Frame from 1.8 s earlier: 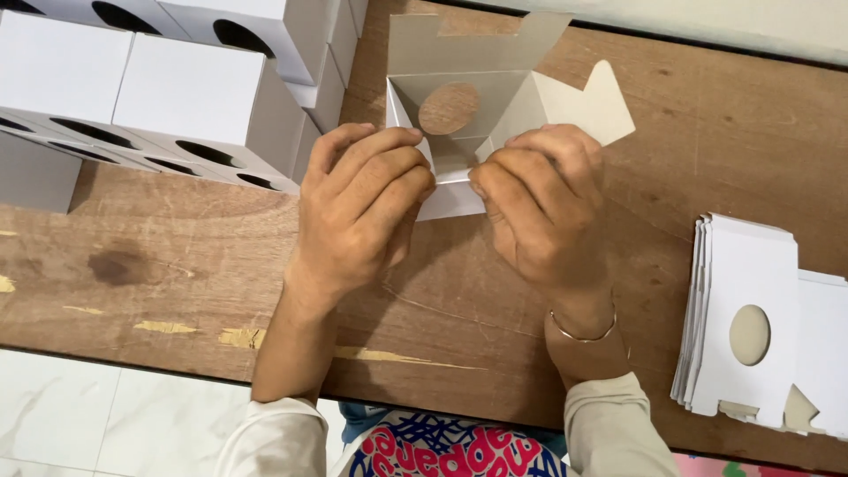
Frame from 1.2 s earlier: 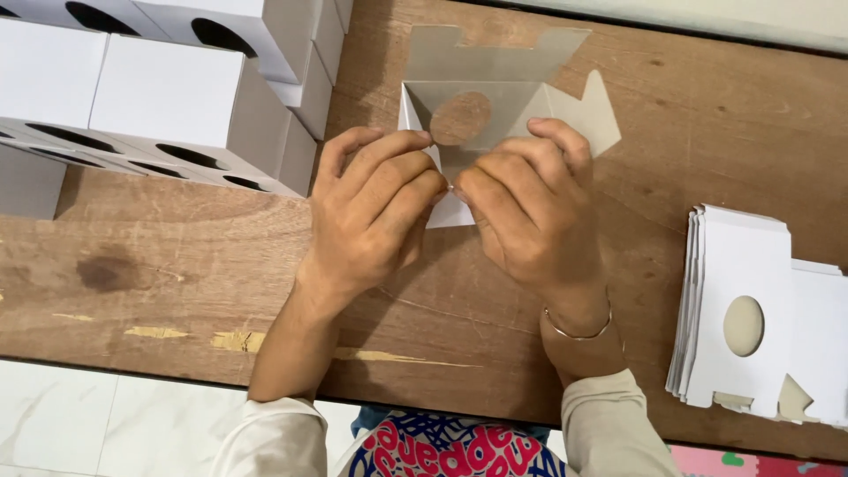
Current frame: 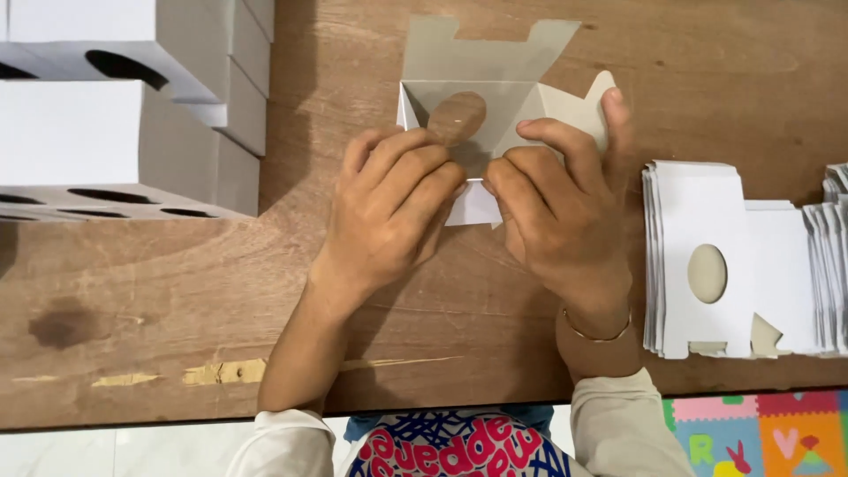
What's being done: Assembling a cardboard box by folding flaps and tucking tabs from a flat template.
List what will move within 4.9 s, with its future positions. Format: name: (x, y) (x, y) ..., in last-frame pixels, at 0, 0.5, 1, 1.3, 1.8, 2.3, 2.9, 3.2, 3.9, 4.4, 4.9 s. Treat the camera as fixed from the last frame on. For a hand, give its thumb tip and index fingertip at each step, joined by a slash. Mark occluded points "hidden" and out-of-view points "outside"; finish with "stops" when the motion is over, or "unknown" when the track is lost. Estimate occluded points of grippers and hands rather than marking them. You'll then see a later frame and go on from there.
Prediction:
white cardboard box with oval window: (477, 143) (512, 130) (489, 120) (483, 117) (462, 113) (445, 116) (441, 113) (461, 118) (492, 117) (505, 110) (514, 103)
left hand: (457, 175)/(456, 173) (488, 173)/(485, 174) (480, 167)/(481, 170) (478, 159)/(476, 163) (482, 152)/(483, 161) (478, 154)/(483, 156) (474, 149)/(485, 162) (483, 153)/(477, 158) (442, 143)/(435, 138) (431, 142)/(419, 127) (461, 193)/(374, 67)
right hand: (505, 158)/(497, 175) (535, 155)/(534, 186) (505, 166)/(513, 181) (515, 161)/(513, 172) (508, 160)/(505, 156) (510, 154)/(502, 157) (509, 158)/(503, 170) (529, 159)/(519, 165) (546, 161)/(552, 161) (575, 160)/(584, 156) (583, 160)/(596, 157)

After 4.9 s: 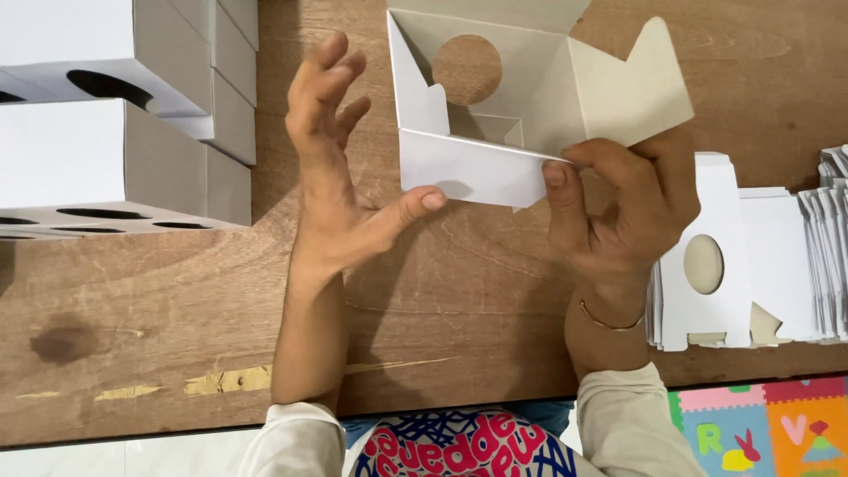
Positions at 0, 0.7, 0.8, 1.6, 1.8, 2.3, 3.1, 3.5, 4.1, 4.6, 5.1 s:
white cardboard box with oval window: (490, 103) (462, 155) (464, 166) (497, 92) (476, 93) (462, 97) (467, 114) (482, 132) (472, 115) (489, 122) (470, 120)
left hand: (440, 197)/(343, 75) (410, 247)/(365, 81) (409, 260)/(374, 89) (486, 223)/(449, 130) (488, 163)/(476, 135) (475, 166)/(468, 169) (461, 175)/(454, 162) (470, 185)/(472, 174) (449, 190)/(458, 193) (462, 190)/(469, 192) (466, 190)/(473, 183)
right hand: (561, 158)/(576, 153) (531, 233)/(535, 136) (543, 249)/(537, 144) (508, 160)/(551, 134) (488, 184)/(531, 131) (498, 172)/(509, 157) (485, 166)/(497, 151) (492, 175)/(488, 177) (494, 189)/(491, 185) (500, 183)/(502, 197) (501, 183)/(497, 182)

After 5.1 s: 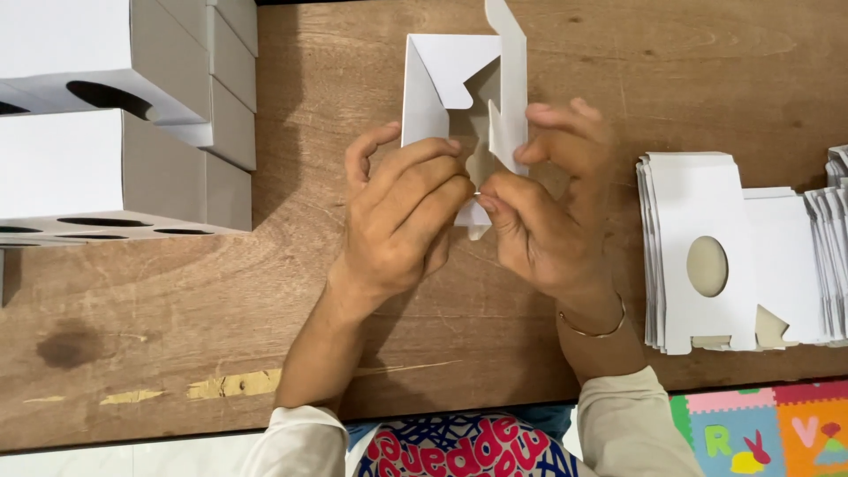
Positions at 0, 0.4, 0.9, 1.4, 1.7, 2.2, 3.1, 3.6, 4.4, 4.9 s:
white cardboard box with oval window: (461, 127) (445, 115) (438, 107) (436, 106) (435, 103) (445, 115) (485, 124) (466, 98) (494, 122) (471, 124)
left hand: (457, 199)/(466, 190) (450, 185)/(452, 182) (448, 179)/(458, 184) (462, 163)/(470, 175) (462, 173)/(470, 179) (459, 185)/(468, 183) (442, 177)/(432, 167) (415, 168)/(418, 176) (508, 219)/(450, 122) (475, 225)/(365, 92)
right hand: (493, 190)/(491, 188) (513, 170)/(503, 177) (517, 164)/(503, 166) (501, 161)/(492, 169) (503, 158)/(499, 178) (491, 173)/(486, 176) (515, 173)/(519, 171) (533, 158)/(525, 167) (500, 168)/(518, 155) (514, 182)/(569, 124)

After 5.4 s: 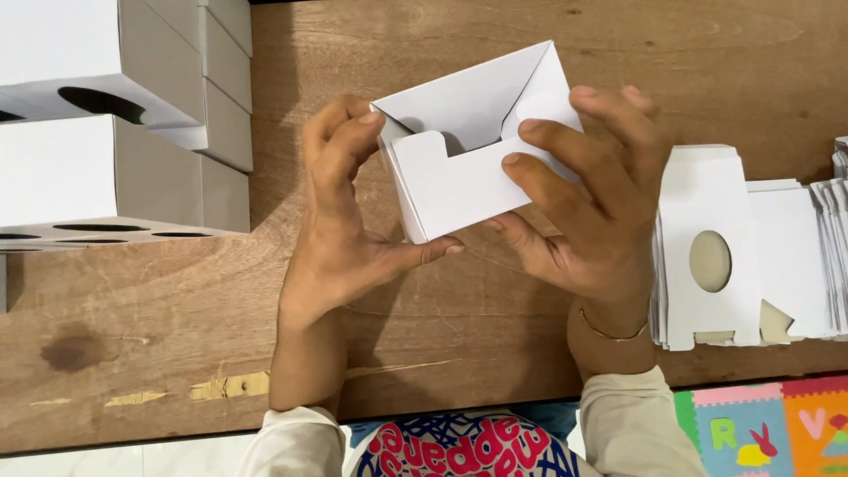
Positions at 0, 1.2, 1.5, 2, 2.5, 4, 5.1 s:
white cardboard box with oval window: (477, 143) (502, 161) (511, 151) (516, 158) (498, 153) (484, 150) (441, 135)
left hand: (460, 250)/(375, 123) (449, 208)/(448, 208) (454, 219)/(459, 221) (468, 215)/(471, 203) (461, 203)/(463, 204) (445, 193)/(454, 202) (456, 177)/(460, 191)
right hand: (493, 216)/(515, 171) (482, 207)/(507, 199) (482, 199)/(499, 205) (523, 193)/(487, 210) (491, 189)/(490, 197) (497, 185)/(493, 196) (487, 184)/(488, 189)

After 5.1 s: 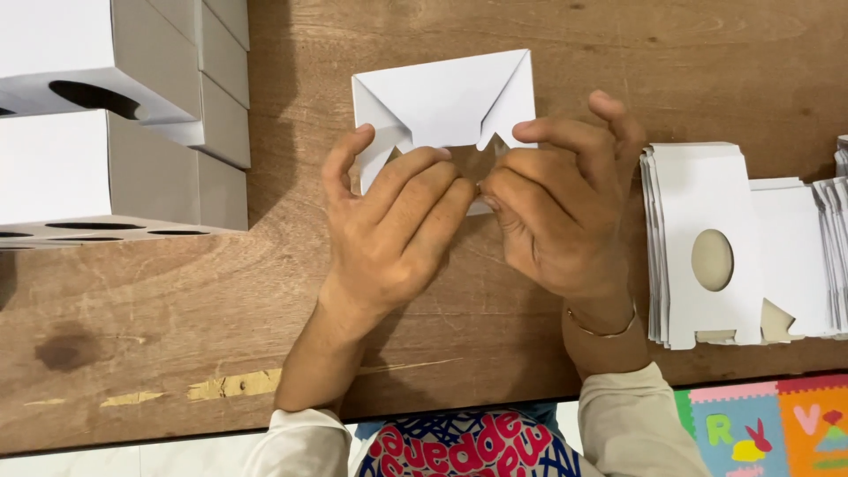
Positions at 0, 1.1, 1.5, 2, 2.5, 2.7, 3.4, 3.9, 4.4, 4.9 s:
white cardboard box with oval window: (447, 133) (416, 126) (415, 125) (441, 125) (474, 114) (471, 110) (454, 101) (492, 81) (439, 108) (492, 138)
left hand: (461, 176)/(465, 190) (448, 170)/(453, 183) (451, 172)/(464, 178) (429, 163)/(440, 166) (384, 147)/(384, 151) (399, 176)/(383, 161) (402, 136)/(397, 138) (440, 175)/(397, 129) (429, 173)/(397, 128) (450, 211)/(410, 135)
right hand: (493, 183)/(494, 188) (493, 173)/(489, 178) (495, 165)/(487, 176) (518, 173)/(506, 175) (558, 152)/(555, 161) (558, 158)/(554, 158) (522, 166)/(522, 172) (499, 153)/(516, 169) (496, 196)/(513, 175) (569, 164)/(581, 64)

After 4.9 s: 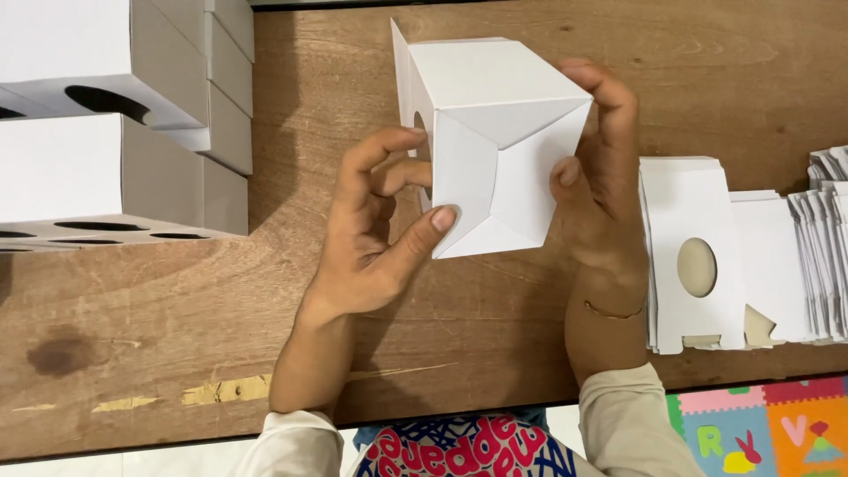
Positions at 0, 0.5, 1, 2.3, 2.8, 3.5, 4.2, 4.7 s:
white cardboard box with oval window: (490, 143) (492, 157) (504, 133) (421, 177) (454, 177) (512, 129) (490, 126) (497, 127)
left hand: (450, 212)/(414, 140) (451, 241)/(415, 158) (387, 188)/(359, 106) (424, 279)/(302, 129) (430, 299)/(369, 192) (479, 220)/(471, 220) (453, 198)/(458, 197) (456, 209)/(466, 210)
right hand: (562, 166)/(571, 76) (566, 174)/(560, 81) (550, 235)/(629, 109) (472, 294)/(498, 239) (481, 297)/(498, 259) (511, 213)/(531, 202) (492, 211)/(516, 186) (494, 193)/(490, 204)

